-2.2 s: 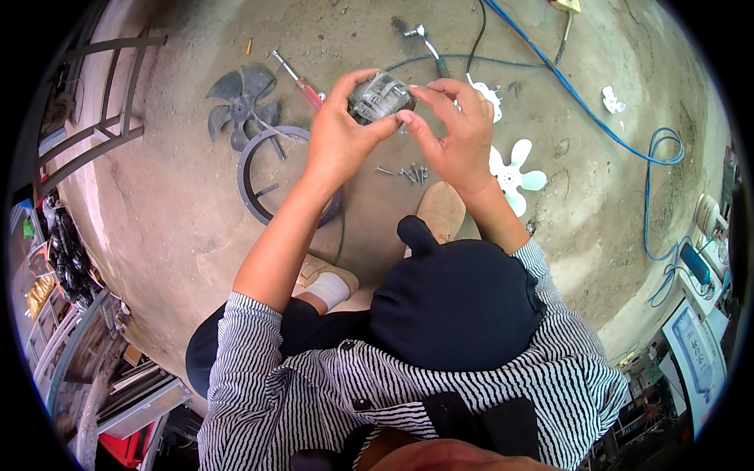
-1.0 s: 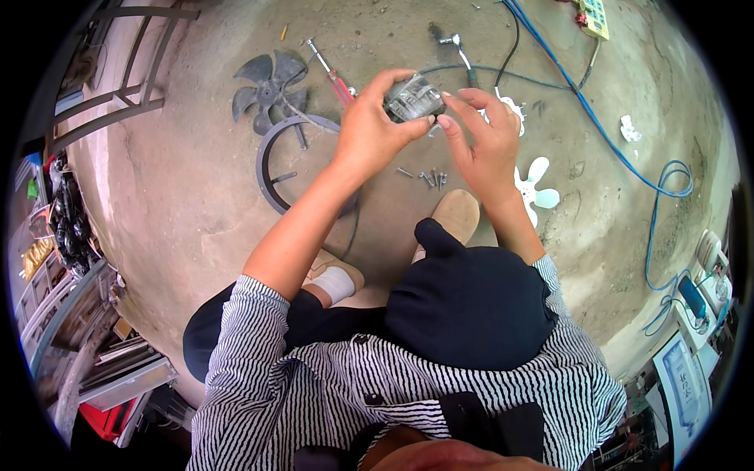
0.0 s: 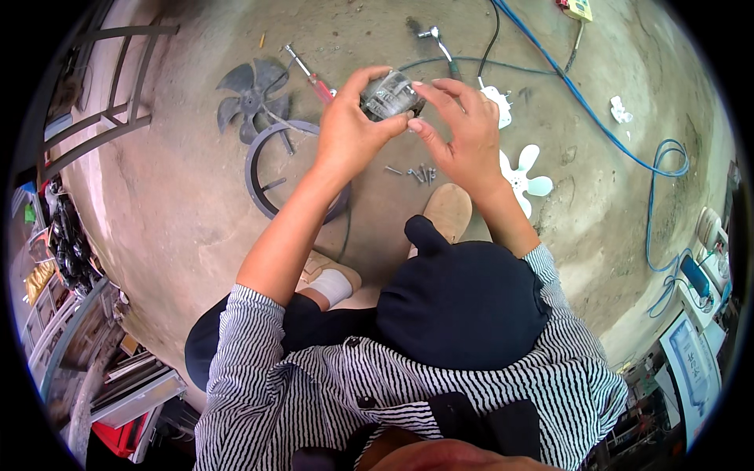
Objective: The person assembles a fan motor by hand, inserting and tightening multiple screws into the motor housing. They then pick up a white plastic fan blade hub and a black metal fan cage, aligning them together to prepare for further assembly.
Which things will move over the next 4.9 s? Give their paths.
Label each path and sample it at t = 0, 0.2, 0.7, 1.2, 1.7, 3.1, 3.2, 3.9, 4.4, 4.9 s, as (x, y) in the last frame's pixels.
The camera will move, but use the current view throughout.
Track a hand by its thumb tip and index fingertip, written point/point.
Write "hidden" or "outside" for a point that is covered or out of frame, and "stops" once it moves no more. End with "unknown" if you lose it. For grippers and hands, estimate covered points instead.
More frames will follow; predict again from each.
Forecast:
grey metal fan motor: (391, 97) (394, 97) (395, 99) (393, 99) (394, 101) (444, 99) (456, 99) (587, 150) (584, 157) (584, 157)
left hand: (407, 117)/(387, 74) (407, 120)/(388, 76) (409, 120)/(389, 77) (406, 121)/(389, 78) (407, 121)/(389, 78) (424, 141)/(483, 122) (432, 144)/(495, 129) (231, 208)/(230, 180) (224, 157)/(224, 130) outside
right hand: (412, 126)/(422, 87) (414, 124)/(426, 86) (422, 125)/(432, 87) (420, 121)/(426, 90) (420, 118)/(428, 83) (425, 124)/(474, 83) (434, 120)/(489, 83) (582, 138)/(584, 149) (585, 94)/(596, 94) (409, 44)/(413, 17)

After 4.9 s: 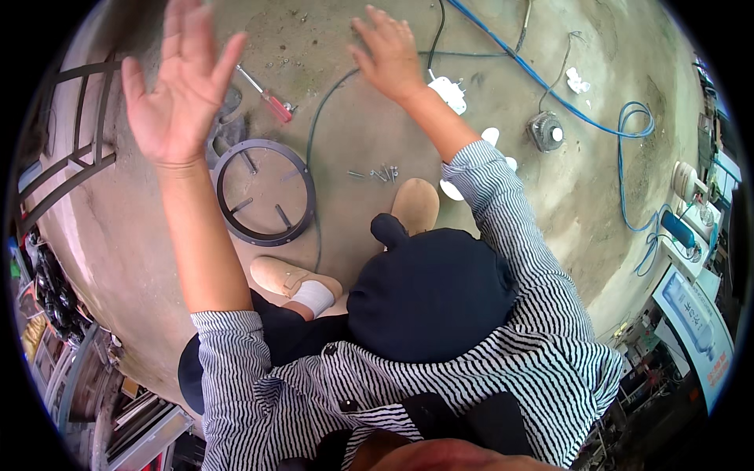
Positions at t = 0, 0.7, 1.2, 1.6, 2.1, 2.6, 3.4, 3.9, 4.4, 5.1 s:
white square fan motor: (447, 97) (447, 97) (434, 97) (392, 83) (254, 103) (190, 137) (273, 78) (346, 112) (334, 109) (331, 107)
black metal fan cage ring: (264, 192) (264, 192) (264, 192) (264, 192) (264, 192) (255, 202) (497, 58) (346, 123) (333, 122) (330, 110)
left hand: (163, 33)/(219, 15) (286, 87)/(278, 57) (335, 115)/(328, 73) (406, 126)/(373, 59) (226, 110)/(257, 88) (144, 167)/(195, 113) (248, 73)/(274, 65) (305, 94)/(349, 90) (276, 96)/(338, 84) (270, 100)/(338, 87)
right hand: (345, 48)/(345, 21) (417, 119)/(439, 66) (422, 110)/(444, 71) (396, 81)/(387, 59) (316, 160)/(321, 147) (288, 179)/(294, 163) (536, 115)/(539, 101) (433, 125)/(431, 117) (423, 118)/(419, 105) (418, 116)/(421, 102)

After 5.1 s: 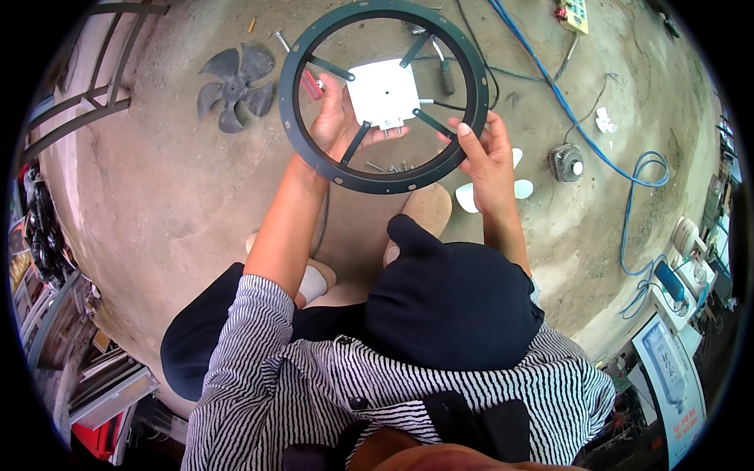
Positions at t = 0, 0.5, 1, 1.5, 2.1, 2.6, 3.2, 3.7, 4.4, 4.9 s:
white square fan motor: (383, 93) (373, 89) (358, 80) (363, 87) (389, 112) (387, 108) (384, 110) (385, 110) (384, 110) (388, 105)
black metal fan cage ring: (383, 95) (374, 96) (360, 89) (364, 92) (391, 112) stops
left hand: (324, 69)/(391, 75) (323, 69)/(376, 70) (307, 62)/(362, 59) (308, 65)/(370, 66) (342, 75)/(393, 85) (337, 72)/(394, 90) (337, 74)/(391, 87) (339, 76)/(392, 88) (336, 75)/(390, 88) (343, 71)/(397, 84)
right hand: (465, 124)/(468, 112) (479, 118)/(462, 113) (415, 169)/(418, 166) (451, 129)/(450, 128) (421, 72)/(413, 74) (421, 68)/(415, 74) (417, 69)/(410, 74) (416, 73)/(409, 76) (417, 74)/(409, 78) (428, 84)/(411, 76)

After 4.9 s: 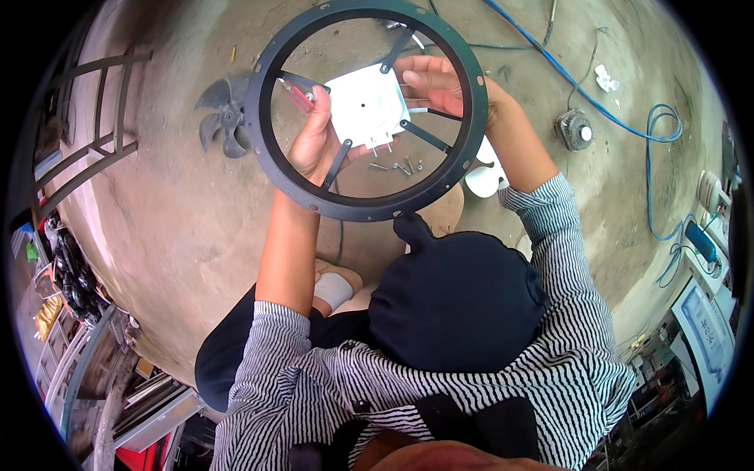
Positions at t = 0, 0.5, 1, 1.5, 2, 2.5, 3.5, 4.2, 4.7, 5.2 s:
white square fan motor: (368, 106) (372, 120) (363, 126) (340, 119) (317, 106) (335, 101) (374, 114) stops
black metal fan cage ring: (366, 108) (372, 120) (362, 129) (341, 130) (317, 116) (334, 105) (372, 116) (379, 117) stops
small silver screw: hidden hidden hidden hidden hidden (464, 120) (382, 80) (389, 80) stops
left hand: (314, 83)/(374, 83) (349, 95)/(378, 95) (337, 114)/(360, 103) (319, 107)/(356, 84) (293, 102)/(323, 78) (322, 96)/(329, 65) (364, 103)/(374, 75) (370, 104)/(378, 78) stops
right hand: (403, 77)/(387, 72) (396, 85)/(387, 86) (381, 91)/(381, 89) (471, 97)/(458, 94) (429, 160)/(426, 155) (463, 119)/(463, 116) (396, 80)/(387, 71) (400, 84)/(395, 74) (398, 87)/(405, 80) (401, 87)/(395, 73)

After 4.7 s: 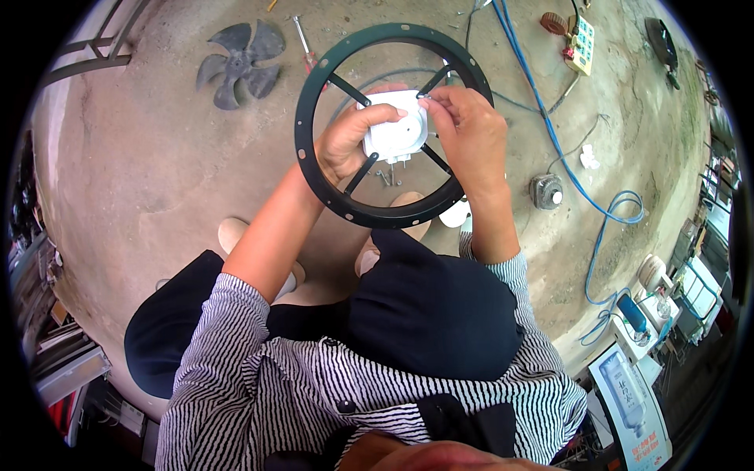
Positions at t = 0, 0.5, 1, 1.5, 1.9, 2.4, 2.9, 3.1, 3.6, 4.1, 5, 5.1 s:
white square fan motor: (394, 124) (395, 122) (395, 122) (395, 122) (395, 125) (395, 125) (387, 120) (383, 114) (377, 113) (332, 112) (356, 134) (356, 136)
black metal fan cage ring: (394, 125) (393, 123) (394, 123) (396, 125) (395, 126) (394, 126) (384, 123) (378, 118) (375, 114) (500, 79) (496, 105) (496, 105)
left hand: (397, 110)/(407, 91) (396, 109)/(406, 89) (393, 101)/(407, 90) (396, 106)/(406, 89) (396, 108)/(412, 92) (393, 109)/(410, 94) (382, 103)/(404, 90) (377, 101)/(399, 86) (381, 101)/(392, 83) (328, 105)/(346, 81) (354, 124)/(378, 106) (358, 126)/(379, 109)
right hand: (428, 103)/(437, 100) (432, 104)/(433, 90) (431, 102)/(436, 93) (432, 102)/(430, 94) (430, 105)/(425, 94) (431, 103)/(428, 97) (503, 95)/(486, 105) (464, 110)/(459, 138) (458, 114)/(451, 139) (530, 121)/(516, 129) (442, 97)/(426, 102) (393, 98)/(376, 109)

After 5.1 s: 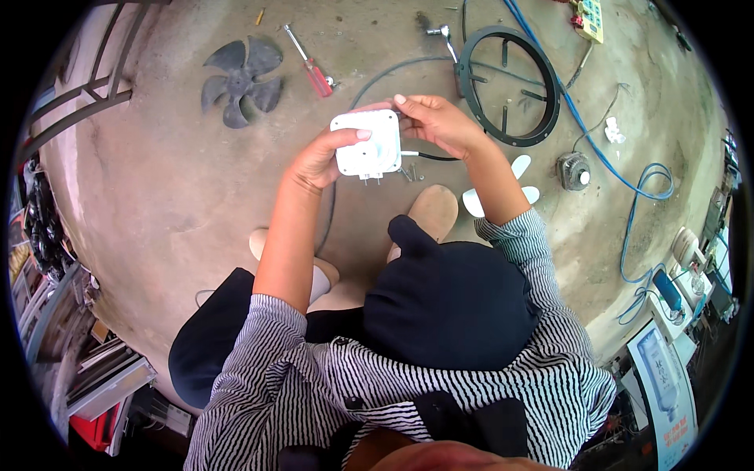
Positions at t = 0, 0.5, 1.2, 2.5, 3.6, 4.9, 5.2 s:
white square fan motor: (366, 142) (357, 162) (354, 165) (387, 142) stops
long silver bolt: hidden hidden (345, 31) (348, 38) (412, 72) stops
left hand: (366, 132)/(388, 108) (353, 153)/(374, 127) (351, 156)/(369, 129) (392, 136)/(373, 129) (386, 74)/(386, 75) (391, 74)/(388, 66) (390, 74)/(387, 67)
right hand: (399, 95)/(385, 108) (388, 135)/(373, 134) (348, 26)/(353, 21) (336, 48)/(338, 40) (414, 83)/(411, 69) (422, 79)/(425, 82) (422, 80)/(424, 77)

